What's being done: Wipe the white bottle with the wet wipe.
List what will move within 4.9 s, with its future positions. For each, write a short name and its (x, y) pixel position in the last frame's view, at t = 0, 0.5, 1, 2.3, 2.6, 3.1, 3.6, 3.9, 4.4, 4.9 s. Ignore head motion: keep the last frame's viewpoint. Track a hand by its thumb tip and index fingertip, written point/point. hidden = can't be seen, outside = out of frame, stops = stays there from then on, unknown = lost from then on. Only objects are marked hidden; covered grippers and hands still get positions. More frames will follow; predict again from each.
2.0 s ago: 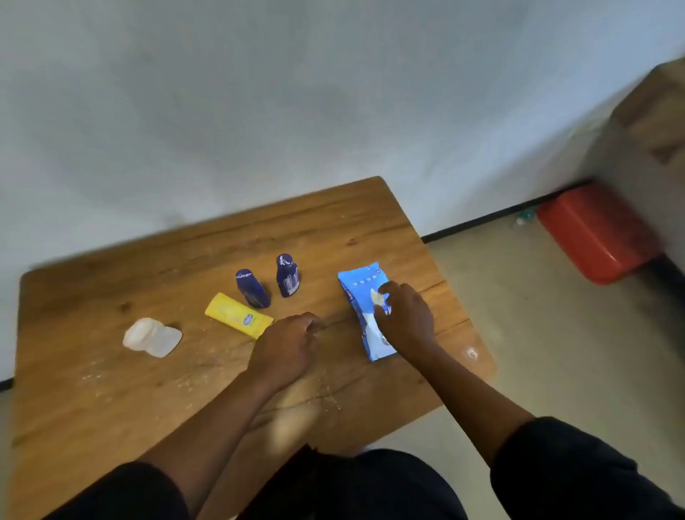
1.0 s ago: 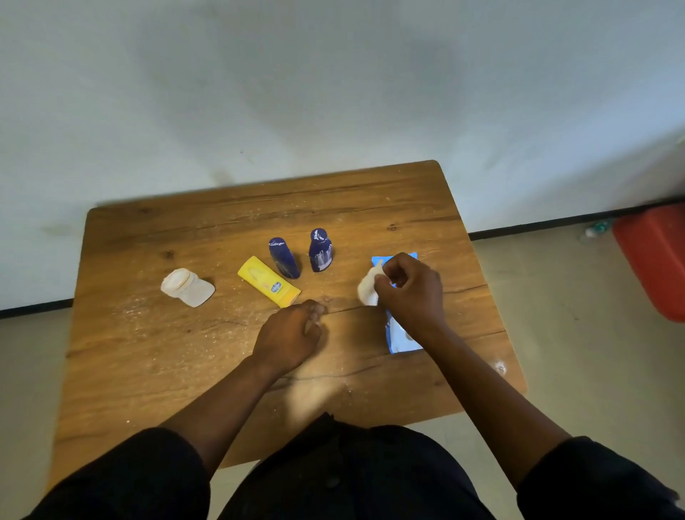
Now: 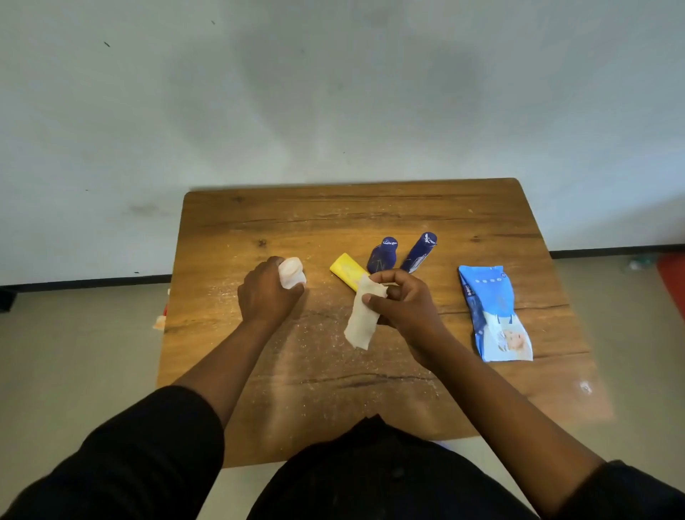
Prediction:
white wet wipe: (364, 313) (362, 284) (332, 278) (390, 310) (401, 290) (419, 294) (436, 285) (454, 244) (411, 282) (416, 276)
white bottle: (290, 274) (308, 296) (319, 306) (352, 333) (361, 312) (373, 309) (383, 306) (378, 294) (375, 309) (369, 302)
left hand: (303, 284)/(289, 268) (310, 303)/(300, 287) (346, 297)/(331, 288) (385, 336)/(388, 316) (401, 329)/(394, 309) (418, 326)/(397, 312) (420, 330)/(409, 300) (410, 307)/(397, 282) (414, 305)/(400, 287) (401, 298)/(390, 283)
right hand: (367, 298)/(371, 281) (364, 274)/(358, 267) (342, 316)/(327, 284) (383, 327)/(365, 280) (393, 306)/(389, 273) (397, 290)/(399, 284) (423, 262)/(415, 277) (492, 223)/(462, 226) (435, 285)/(426, 259) (438, 274)/(428, 259)

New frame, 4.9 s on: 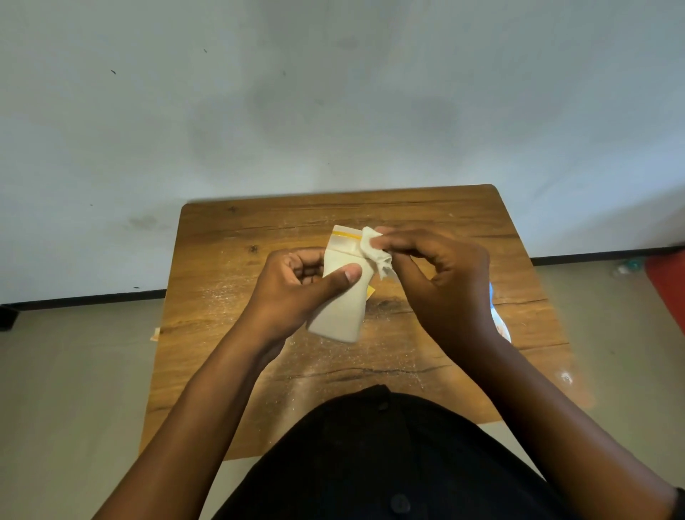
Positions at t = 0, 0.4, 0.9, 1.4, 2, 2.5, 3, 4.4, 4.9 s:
white wet wipe: (376, 252) (358, 257) (368, 242) (378, 239) (353, 256) (399, 251) (377, 246) (364, 236) (363, 234)
white bottle: (342, 285) (340, 290) (354, 287) (347, 288) (332, 257) (343, 260) (338, 227) (314, 227) (319, 235)
left hand: (361, 270)/(355, 261) (358, 277)/(355, 258) (376, 280)/(365, 277) (355, 277)/(358, 261) (354, 275)/(351, 234) (344, 264)/(349, 228) (339, 254)/(335, 213) (305, 216)/(309, 202) (307, 220)/(324, 220)
right hand: (396, 250)/(384, 236) (376, 257)/(370, 241) (366, 259)/(369, 223) (383, 253)/(374, 235) (361, 264)/(346, 224) (387, 253)/(393, 225) (382, 245)/(372, 220) (364, 274)/(351, 231) (350, 280)/(349, 232)

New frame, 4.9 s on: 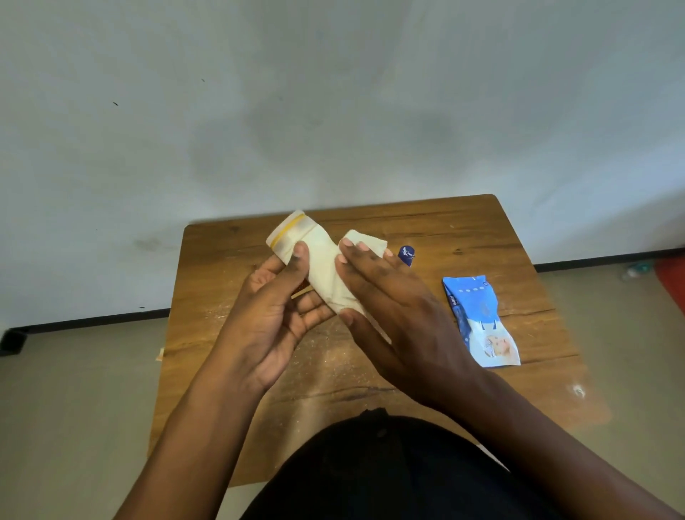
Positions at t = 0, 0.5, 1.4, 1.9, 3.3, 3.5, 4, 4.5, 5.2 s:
white wet wipe: (359, 257) (345, 246) (357, 268) (368, 274) (367, 260) (359, 260) (384, 271) (353, 286) (352, 272)
white bottle: (315, 259) (324, 256) (322, 263) (338, 265) (341, 248) (339, 248) (336, 286) (331, 269) (327, 260)
left hand: (302, 246)/(321, 244) (310, 242)/(344, 241) (283, 237)/(307, 226) (303, 247)/(329, 230) (324, 241)/(338, 220) (314, 238)/(343, 229) (327, 267)/(330, 221) (319, 263)/(306, 218) (322, 260)/(304, 220)
right hand: (347, 306)/(345, 256) (329, 318)/(336, 239) (364, 267)/(356, 244) (378, 264)/(368, 242) (356, 269)/(369, 227) (343, 279)/(361, 223) (365, 272)/(355, 258) (366, 264)/(359, 243) (348, 277)/(350, 237)

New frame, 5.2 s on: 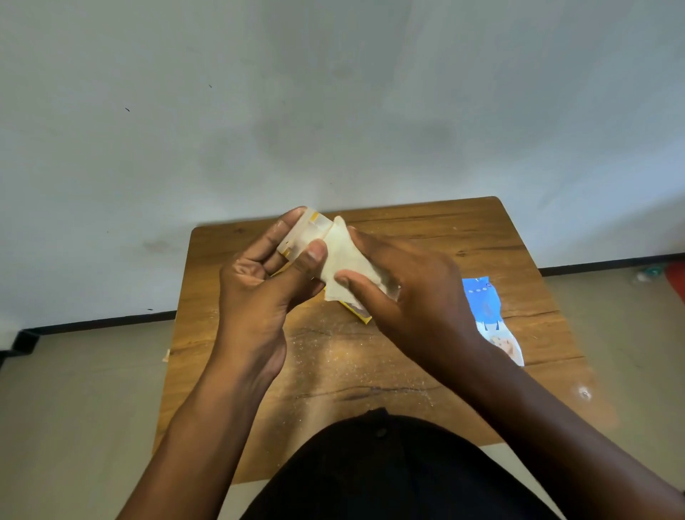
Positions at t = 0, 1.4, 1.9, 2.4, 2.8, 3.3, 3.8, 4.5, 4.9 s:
white wet wipe: (351, 266) (364, 261) (421, 221) (355, 252) (368, 262) (371, 239) (368, 236) (359, 241) (332, 258)
white bottle: (326, 253) (324, 255) (321, 254) (313, 249) (321, 255) (326, 252) (321, 251) (327, 256) (321, 258)
left hand: (321, 252)/(304, 215) (301, 239)/(293, 209) (283, 246)/(302, 229) (282, 250)/(298, 238) (285, 253)/(297, 238) (290, 253)/(303, 239) (279, 254)/(292, 237) (291, 254)/(286, 214) (320, 248)/(325, 214)
right hand: (346, 270)/(349, 232) (362, 266)/(352, 220) (440, 208)/(418, 207) (369, 280)/(357, 249) (382, 282)/(371, 256) (389, 255)/(379, 225) (383, 246)/(374, 220) (395, 258)/(380, 223) (358, 287)/(334, 257)

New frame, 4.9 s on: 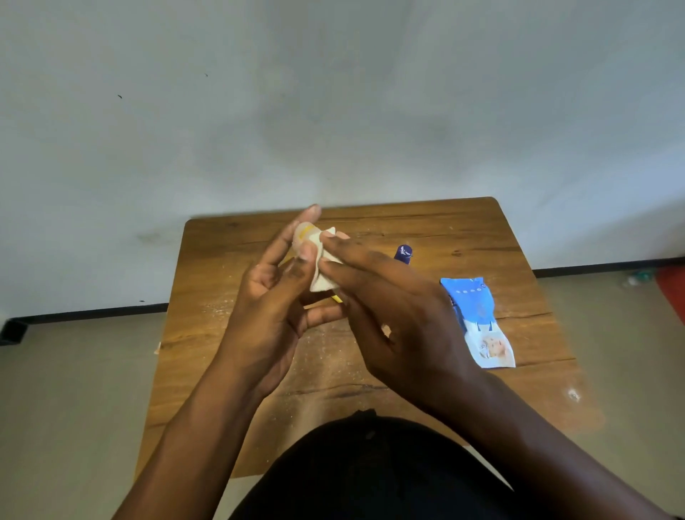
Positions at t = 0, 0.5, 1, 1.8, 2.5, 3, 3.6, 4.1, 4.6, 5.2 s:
white wet wipe: (326, 257) (325, 276) (315, 236) (335, 246) (345, 255) (362, 243) (315, 204) (333, 218) (350, 209) (374, 231)
white bottle: (316, 257) (307, 274) (335, 295) (305, 280) (328, 296) (357, 305) (347, 263) (357, 251) (371, 241) (349, 219)
left hand: (315, 247)/(321, 212) (273, 243)/(294, 216) (332, 275)/(281, 186) (349, 289)/(290, 181) (372, 303)/(332, 197) (365, 295)/(347, 212) (290, 231)/(309, 224) (333, 259)/(334, 222) (366, 269)/(357, 209) (375, 286)/(380, 232)
right hand: (353, 288)/(329, 256) (341, 338)/(338, 271) (348, 254)/(326, 215) (356, 268)/(348, 251) (356, 258)/(349, 246) (372, 249)/(381, 226) (343, 279)/(357, 268) (362, 243)/(346, 247) (389, 231)/(358, 232) (352, 251)/(350, 240)

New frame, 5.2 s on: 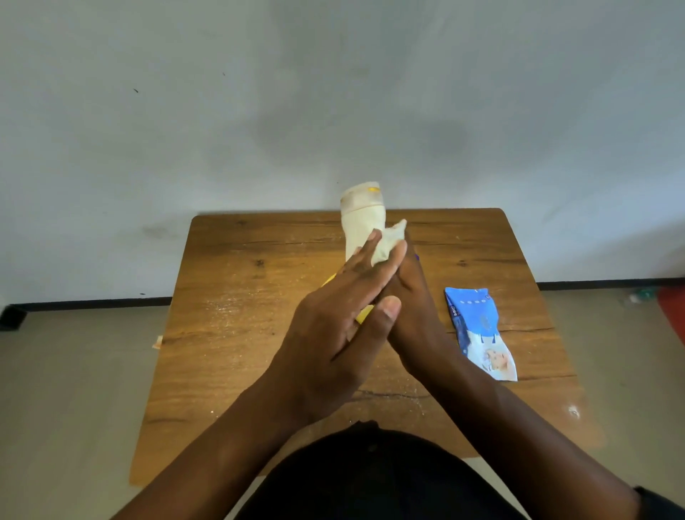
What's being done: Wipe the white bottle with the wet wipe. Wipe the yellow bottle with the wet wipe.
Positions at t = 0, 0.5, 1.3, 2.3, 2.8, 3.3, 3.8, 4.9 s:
white wet wipe: (390, 240) (253, 266) (195, 275) (202, 332) (196, 342) (204, 352) (268, 343) (437, 338)
white bottle: (364, 226) (313, 264) (243, 272) (244, 283) (256, 293) (250, 303) stops
left hand: (388, 296)/(395, 242) (250, 278)/(244, 245) (179, 302)/(226, 270) (142, 308)/(202, 310) (182, 330)/(191, 321) (194, 341)/(199, 329) (264, 337)/(267, 318) (359, 316)/(368, 311)
right hand: (365, 258)/(363, 247) (324, 262)/(311, 261) (242, 267)/(233, 279) (229, 292)/(251, 278) (254, 310)/(260, 279) (248, 313)/(252, 291) (277, 323)/(272, 329) (445, 337)/(442, 330)

